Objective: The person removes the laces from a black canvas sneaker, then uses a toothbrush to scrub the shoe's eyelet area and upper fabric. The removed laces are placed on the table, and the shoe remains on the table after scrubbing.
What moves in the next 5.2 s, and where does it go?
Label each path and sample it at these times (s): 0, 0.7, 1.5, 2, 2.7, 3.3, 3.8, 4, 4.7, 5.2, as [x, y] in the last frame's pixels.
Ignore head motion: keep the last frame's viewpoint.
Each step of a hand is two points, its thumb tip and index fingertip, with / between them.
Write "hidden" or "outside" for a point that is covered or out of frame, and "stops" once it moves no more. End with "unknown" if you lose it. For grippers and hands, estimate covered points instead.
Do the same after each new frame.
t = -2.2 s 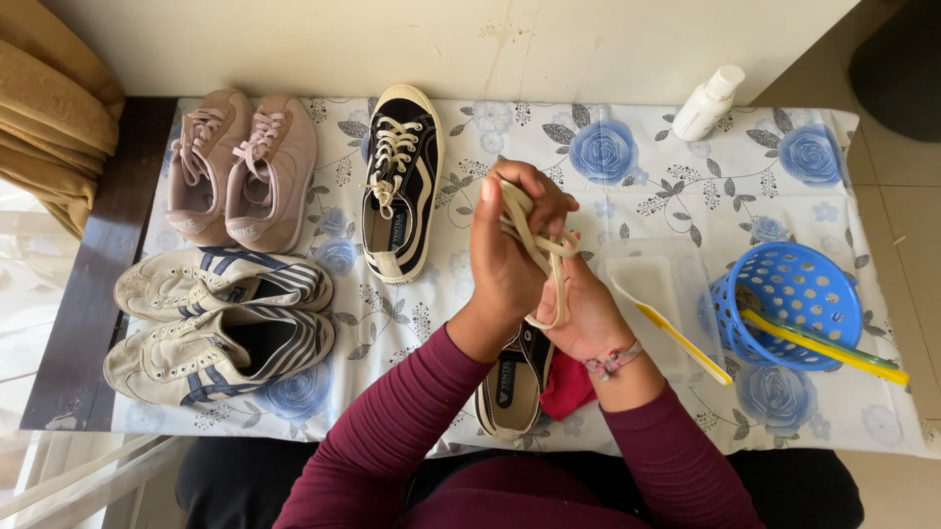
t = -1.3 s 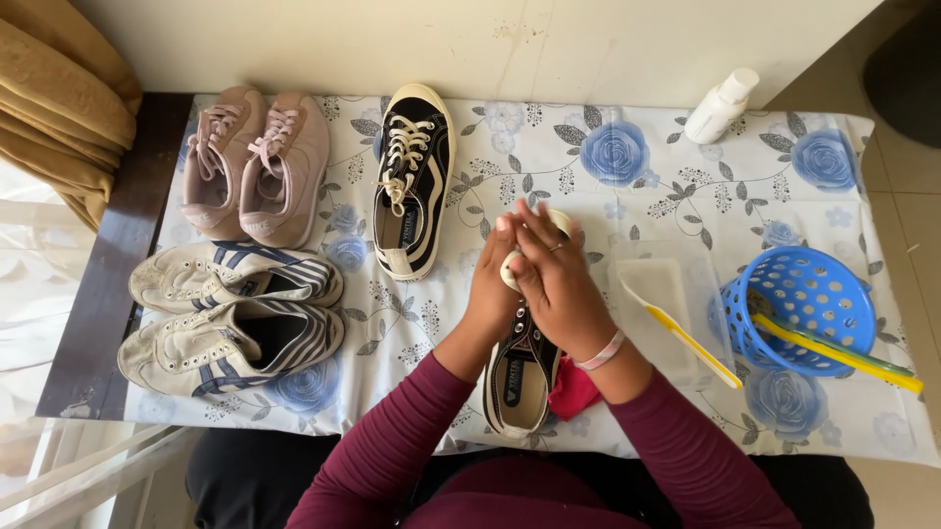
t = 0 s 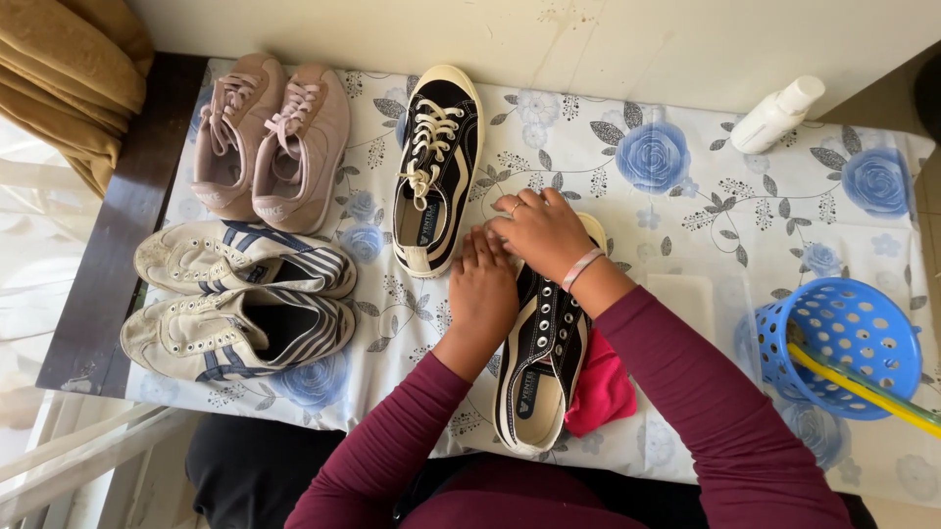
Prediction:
white and yellow toothbrush: hidden hidden hidden [717, 363] [727, 379] [739, 368] [735, 366] [738, 360] [719, 358] [650, 334]
left hand: [512, 268]/[490, 236] [546, 295]/[530, 253] [696, 403]/[689, 333] [699, 430]/[683, 318] [688, 428]/[672, 308] [687, 428]/[667, 308] [685, 428]/[666, 307] [684, 427]/[666, 307] [627, 375]/[592, 286] [616, 397]/[584, 314]
right hand: [510, 245]/[501, 227] [547, 279]/[523, 233] [705, 375]/[691, 319] [726, 391]/[706, 353] [718, 406]/[710, 359] [735, 407]/[734, 350] [722, 415]/[730, 343] [727, 408]/[733, 342] [722, 409]/[715, 341] [664, 379]/[641, 329]

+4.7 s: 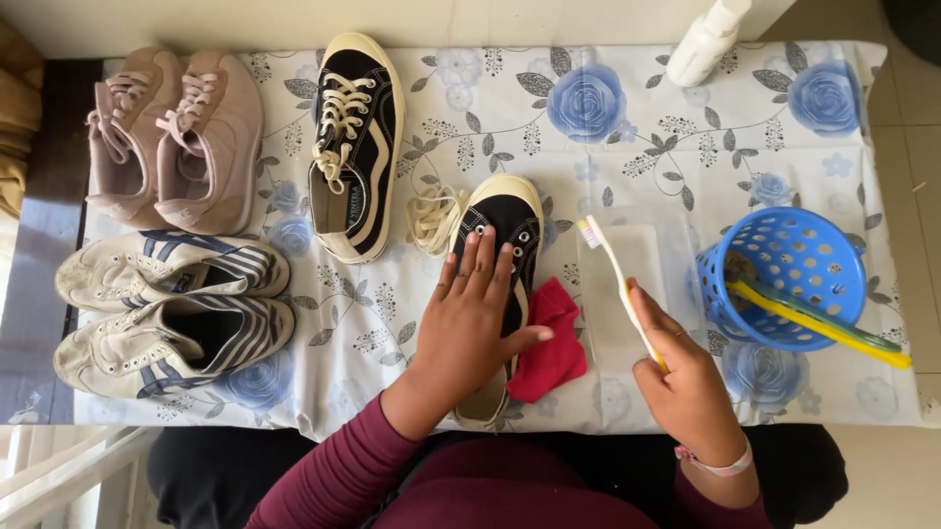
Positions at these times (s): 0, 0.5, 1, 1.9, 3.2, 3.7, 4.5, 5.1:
white and yellow toothbrush: [632, 306] [567, 290] [565, 296] [573, 280] [578, 271] [576, 285] [564, 286] [573, 294]
left hand: [551, 334]/[506, 247] [548, 357]/[512, 277] [543, 352]/[515, 284] [541, 344]/[523, 285] stops
right hand: [648, 357]/[634, 288] [592, 333]/[561, 285] [596, 340]/[557, 295] [600, 324]/[564, 280] [592, 322]/[569, 268] [583, 340]/[570, 285] [566, 349]/[558, 287] [601, 350]/[565, 293]

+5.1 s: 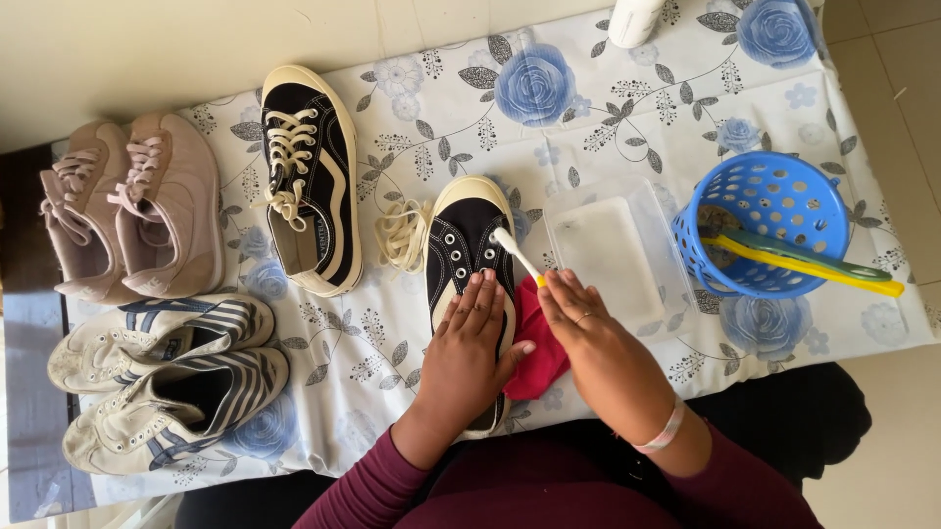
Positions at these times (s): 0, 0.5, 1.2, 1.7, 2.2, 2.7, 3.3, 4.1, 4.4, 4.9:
right hand: [587, 338]/[537, 289] [563, 330]/[524, 284] [584, 330]/[542, 292] [587, 328]/[537, 295] [602, 326]/[543, 297] [601, 320]/[542, 287] [605, 322]/[540, 292] [587, 320]/[530, 290] [593, 317]/[534, 286] [598, 321]/[535, 292]

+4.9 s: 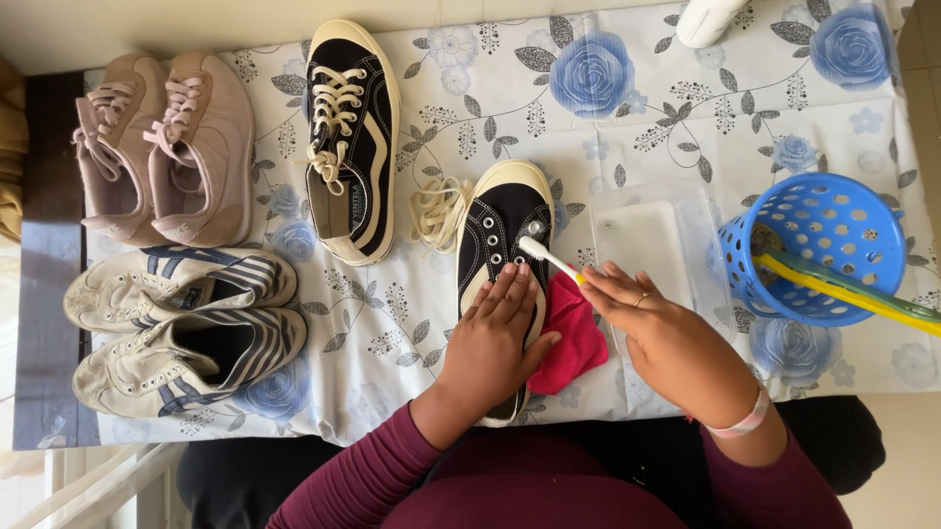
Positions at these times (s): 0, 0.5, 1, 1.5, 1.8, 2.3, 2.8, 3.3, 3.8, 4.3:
right hand: [639, 327]/[578, 289] [642, 322]/[587, 281] [642, 324]/[590, 284] [632, 329]/[589, 284] [634, 340]/[592, 296] [645, 339]/[594, 294] [621, 332]/[582, 287] [615, 320]/[570, 282] [632, 322]/[581, 286] [651, 329]/[592, 293]

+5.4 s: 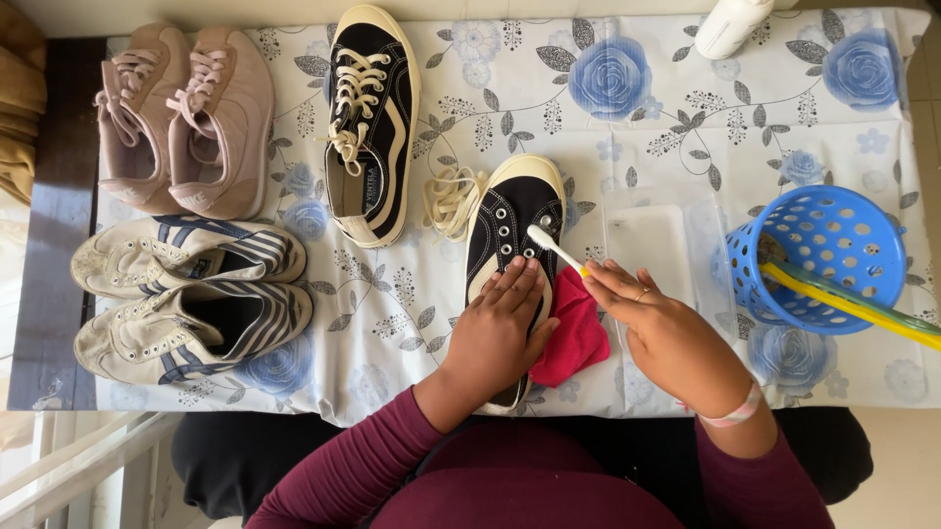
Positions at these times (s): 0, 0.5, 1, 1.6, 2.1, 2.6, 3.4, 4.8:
white and yellow toothbrush: [591, 278] [595, 279] [634, 275] [671, 286] [665, 285] [672, 279] [666, 282] [593, 289]
left hand: [559, 318]/[543, 276] [558, 320]/[543, 278] [592, 345]/[551, 276] [636, 376]/[639, 315] [631, 356]/[636, 323] [627, 358]/[634, 326] [625, 359]/[627, 330] [572, 366]/[522, 278]
right hand: [639, 320]/[582, 283] [647, 323]/[587, 283] [669, 331]/[623, 272] [714, 337]/[665, 287] [692, 340]/[658, 289] [689, 337]/[663, 280] [678, 344]/[656, 280] [631, 328]/[585, 295]

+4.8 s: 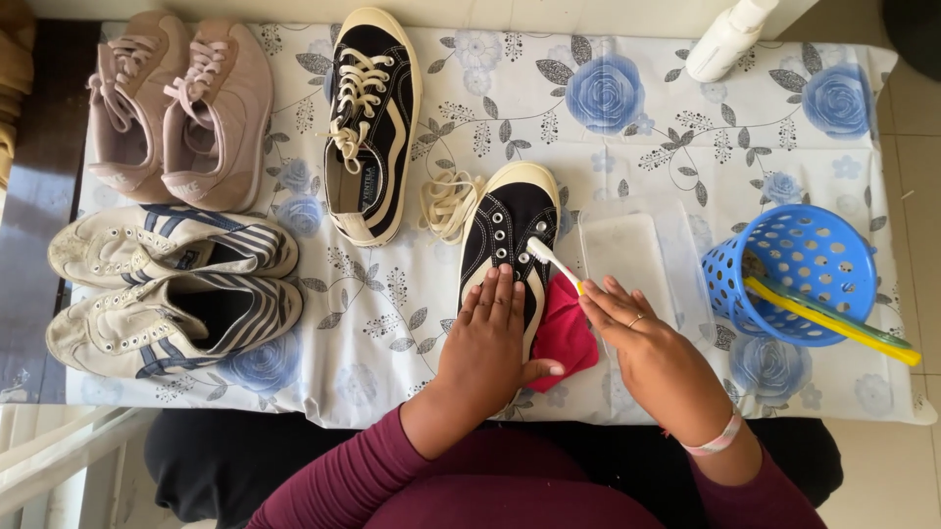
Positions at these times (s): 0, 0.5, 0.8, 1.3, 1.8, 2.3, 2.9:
right hand: [622, 334]/[579, 299] [608, 329]/[565, 300] [626, 331]/[575, 300] [626, 331]/[569, 301] [643, 334]/[581, 306] [632, 320]/[581, 286] [637, 328]/[584, 291]

